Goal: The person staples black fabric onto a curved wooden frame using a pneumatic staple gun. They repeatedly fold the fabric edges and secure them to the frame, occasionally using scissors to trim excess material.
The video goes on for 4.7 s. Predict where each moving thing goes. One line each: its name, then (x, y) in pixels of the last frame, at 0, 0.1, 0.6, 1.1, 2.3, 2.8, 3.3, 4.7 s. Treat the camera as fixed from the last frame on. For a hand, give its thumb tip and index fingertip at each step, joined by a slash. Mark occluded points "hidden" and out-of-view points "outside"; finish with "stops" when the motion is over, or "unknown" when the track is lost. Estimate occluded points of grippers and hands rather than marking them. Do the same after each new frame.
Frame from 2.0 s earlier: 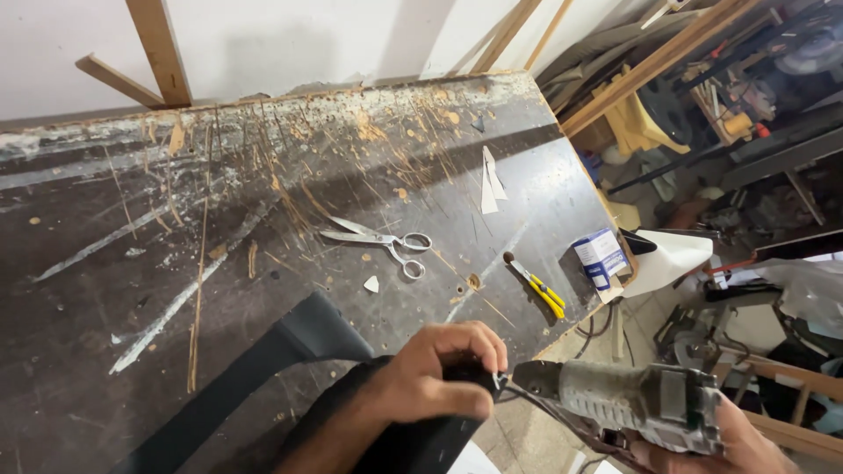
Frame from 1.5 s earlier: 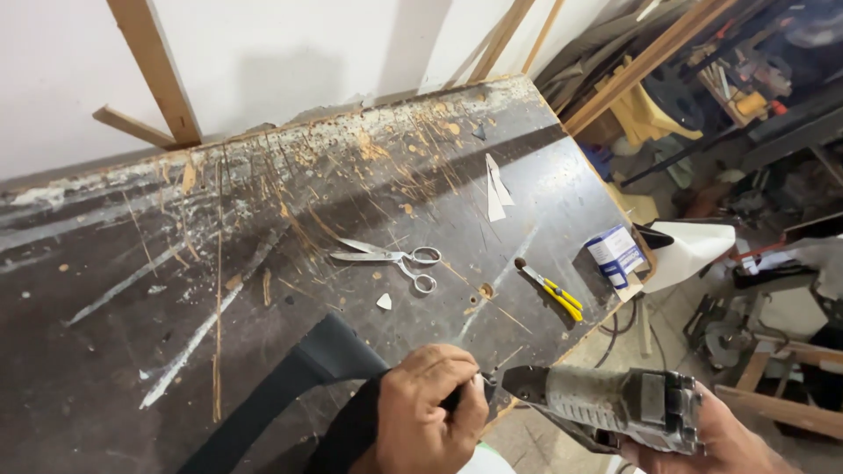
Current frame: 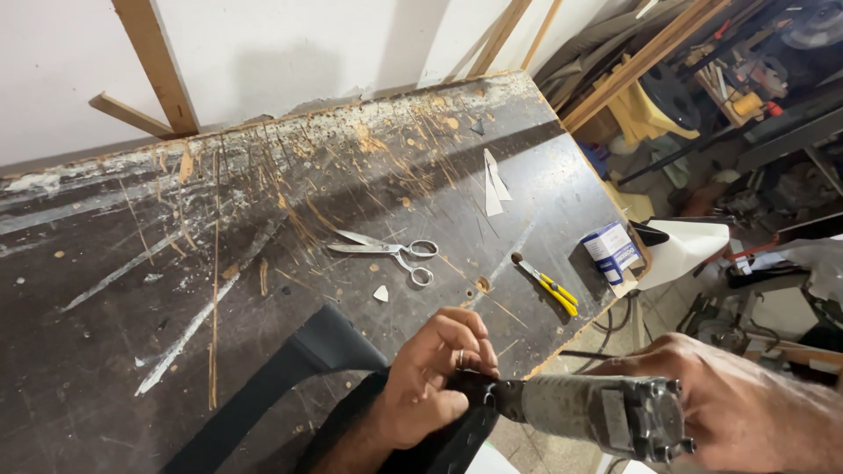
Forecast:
black fabric-covered curved panel: (415, 432) (419, 436) (422, 437) (435, 443) (440, 442) (468, 433) (406, 399) (313, 429)
pneumatic staple gun: (593, 415) (594, 416) (606, 428) (625, 435) (597, 388) (492, 331) stops
left hand: (461, 399)/(471, 358) (457, 393)/(472, 352) (493, 390)/(518, 372) (515, 398)/(532, 376) (499, 347)/(523, 336) (490, 322)/(500, 315) outside outside
right hand: outside/(595, 441) (592, 433)/(596, 433) (601, 470)/(550, 408) outside/(570, 411) (609, 419)/(610, 403) (526, 425)/(518, 339) (450, 297)/(443, 264) (381, 302)/(365, 308)

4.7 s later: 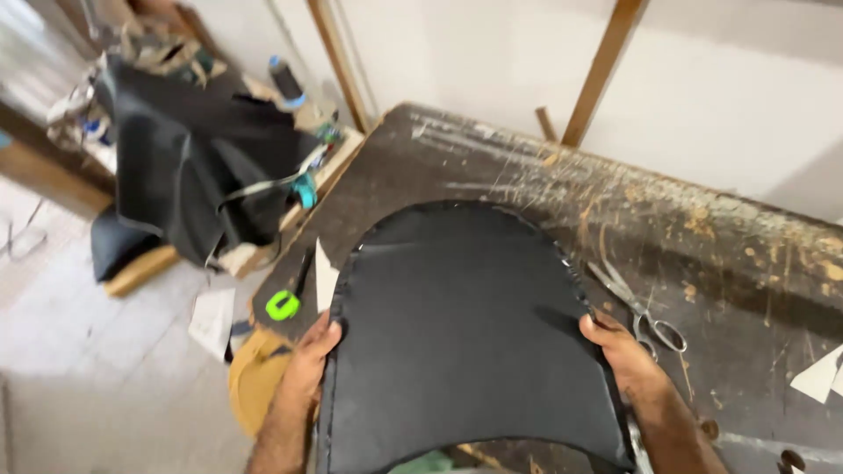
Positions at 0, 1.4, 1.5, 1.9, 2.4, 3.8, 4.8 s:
black fabric-covered curved panel: (468, 336) (511, 326) (525, 324) (575, 305) (614, 309) (531, 315) (567, 323)
pneumatic staple gun: outside outside outside outside outside (704, 406) (706, 400)
left hand: (337, 330)/(342, 310) (534, 318)/(535, 273) (545, 326)/(552, 285) (601, 328)/(597, 324) (635, 342)/(623, 337) (622, 324)/(587, 314) (602, 339)/(594, 289)
right hand: (583, 318)/(566, 316) (590, 331)/(614, 335) (605, 335)/(620, 344) (640, 338)/(632, 342) (663, 338)/(652, 344) (687, 397)/(687, 429) (680, 392)/(688, 423)

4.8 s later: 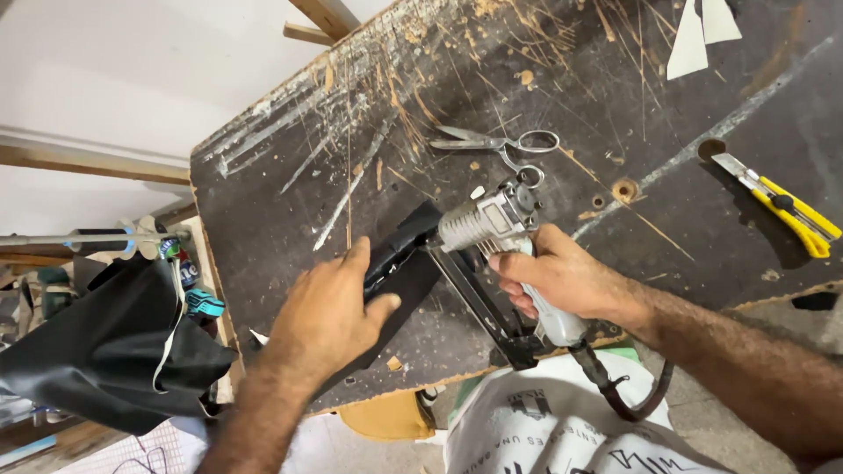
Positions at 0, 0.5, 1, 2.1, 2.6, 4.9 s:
black fabric-covered curved panel: (336, 329) (332, 341) (338, 337) (329, 238) stops
pneumatic staple gun: (507, 263) (499, 274) (503, 279) (527, 299) (528, 269) hidden
left hand: (391, 295)/(367, 242) (389, 277)/(378, 256) (386, 279)/(380, 261) (473, 312)/(519, 319) (533, 279)/(550, 270) unknown
right hand: (492, 268)/(515, 290) (486, 279)/(509, 303) (497, 290)/(512, 311) (551, 274)/(551, 255) (559, 294)/(575, 309) outside

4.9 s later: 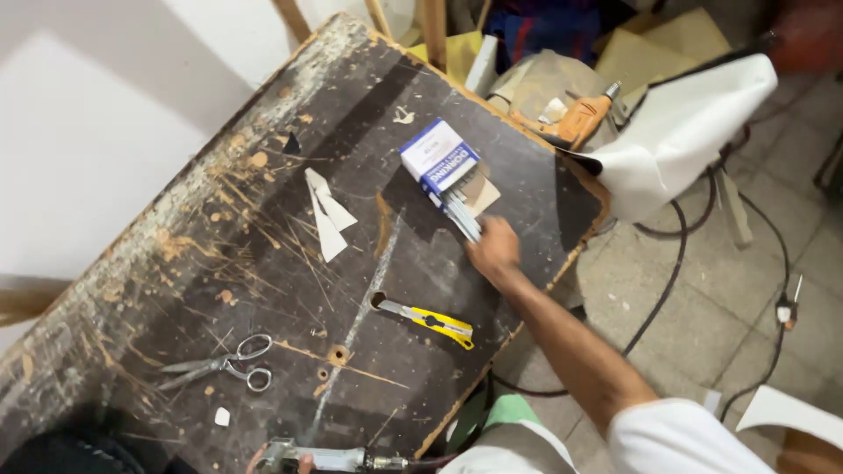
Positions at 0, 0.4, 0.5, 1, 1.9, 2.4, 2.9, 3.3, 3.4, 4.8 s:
black fabric-covered curved panel: (72, 456) (72, 456) (72, 456) (72, 456) (72, 456) (72, 456) (72, 456) (72, 456) (72, 456) outside
pneumatic staple gun: hidden (334, 473) (336, 472) (354, 472) (376, 441) (382, 421) (348, 434) (342, 391) stops
bunch of staple strips: (462, 219) (462, 267) (452, 258) (460, 275) (460, 275) (460, 275) (460, 275) hidden hidden hidden
right hand: (468, 240)/(479, 229) (463, 287)/(479, 276) (457, 271)/(466, 265) (372, 330)/(369, 328) outside/(435, 473) (457, 406)/(447, 407) (358, 396)/(352, 410) (367, 434)/(381, 430) (360, 465)/(369, 459) outside

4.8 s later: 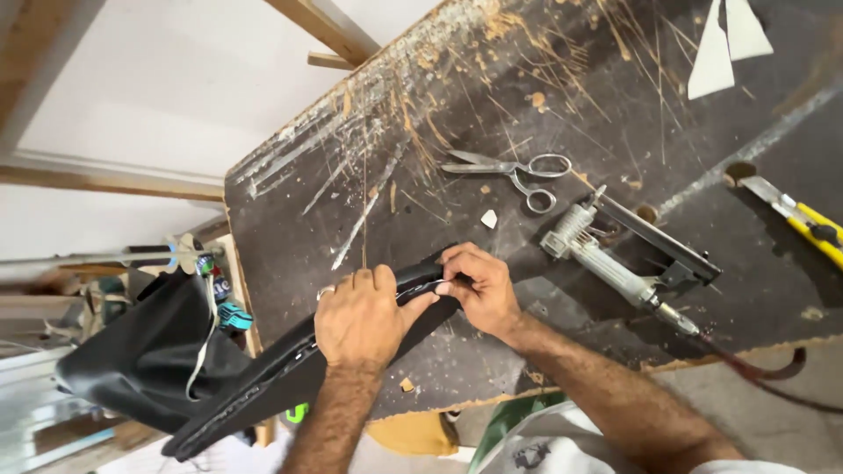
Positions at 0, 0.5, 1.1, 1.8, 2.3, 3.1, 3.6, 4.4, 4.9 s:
black fabric-covered curved panel: (310, 362) (339, 375) (340, 375) (328, 383) (326, 379) (349, 376) (347, 396) (333, 402) (335, 403)
pneumatic staple gun: (626, 254) (628, 249) (505, 298) (496, 285) (501, 284) (501, 296) (547, 288) (478, 303) (467, 307)
left hand: (435, 293)/(380, 288) (429, 281)/(378, 300) (411, 259)/(364, 279) (412, 259)/(369, 277) (415, 255)/(371, 269) (383, 346)/(322, 320) (388, 322)/(337, 316) (372, 291)/(342, 306) (382, 287)/(349, 308)
right hand: (433, 281)/(445, 280) (598, 285)/(618, 233) (508, 270)/(507, 285) (495, 272)/(488, 280) (499, 271)/(499, 277) (495, 287)/(511, 298) (528, 325)/(540, 310) (472, 315)/(475, 318) (451, 320)/(462, 332)

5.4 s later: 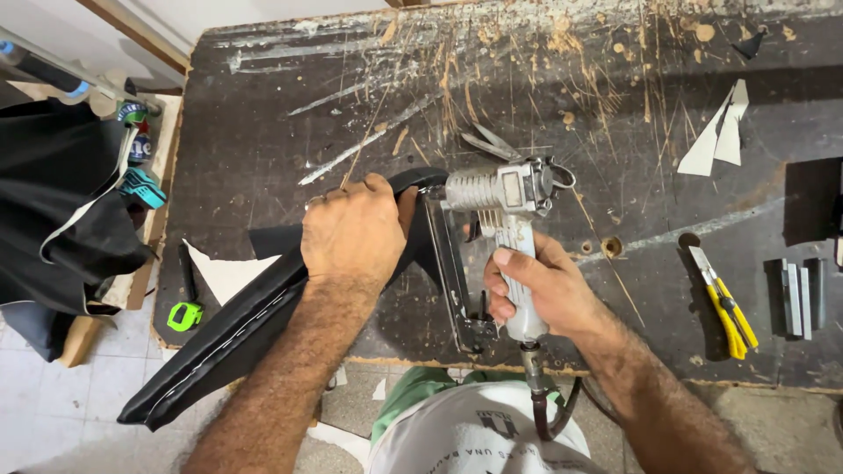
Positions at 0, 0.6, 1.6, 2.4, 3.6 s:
black fabric-covered curved panel: (290, 300) (285, 298) (287, 294) (297, 292) (314, 290)
pneumatic staple gun: (494, 248) (498, 249) (482, 244) (491, 243) (570, 287)
left hand: (399, 192)/(371, 198) (388, 194)/(348, 193) (384, 191)/(342, 191) (377, 190)/(338, 194) (340, 208)/(329, 195)
right hand: (496, 253)/(494, 268) (498, 253)/(494, 264) (486, 246)/(481, 255) (490, 249)/(484, 253) (534, 316)/(544, 281)

